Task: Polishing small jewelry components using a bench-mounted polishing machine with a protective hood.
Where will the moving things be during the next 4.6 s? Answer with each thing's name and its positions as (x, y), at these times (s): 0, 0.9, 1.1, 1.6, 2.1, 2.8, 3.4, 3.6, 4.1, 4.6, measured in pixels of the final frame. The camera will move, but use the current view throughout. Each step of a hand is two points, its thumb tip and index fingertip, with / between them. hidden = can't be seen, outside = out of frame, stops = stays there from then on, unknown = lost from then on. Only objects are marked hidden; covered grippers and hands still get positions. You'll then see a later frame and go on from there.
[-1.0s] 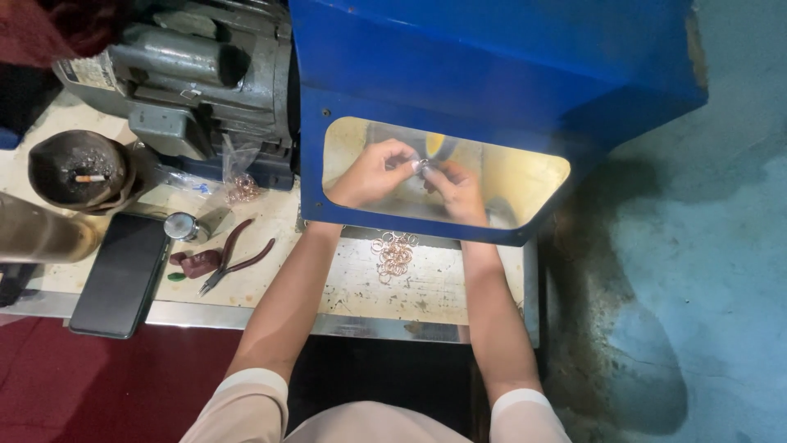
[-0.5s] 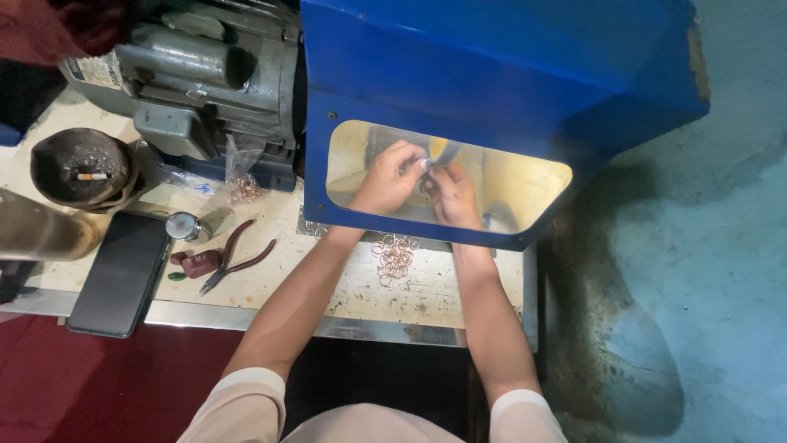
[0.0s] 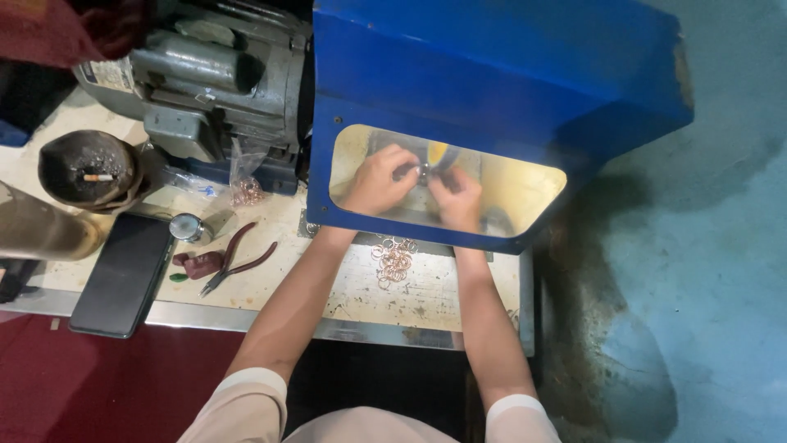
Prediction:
small metal ring: hidden hidden hidden hidden hidden hidden hidden (376, 248) (425, 177) (427, 173)
left hand: (418, 168)/(420, 164) (430, 169)/(432, 166) (427, 166)/(430, 163) (417, 166)/(424, 163) (424, 167)/(426, 158) (428, 168)/(432, 165) (378, 140)/(386, 144) (387, 141)/(391, 144) (423, 174)/(422, 163) (429, 172)/(425, 160)
right hand: (427, 176)/(434, 172) (437, 173)/(435, 176) (430, 169)/(429, 175) (424, 175)/(424, 174) (428, 171)/(429, 172) (429, 174)/(431, 177) (384, 225)/(391, 227) (374, 248)/(382, 259) (430, 177)/(430, 180) (431, 176)/(430, 177)

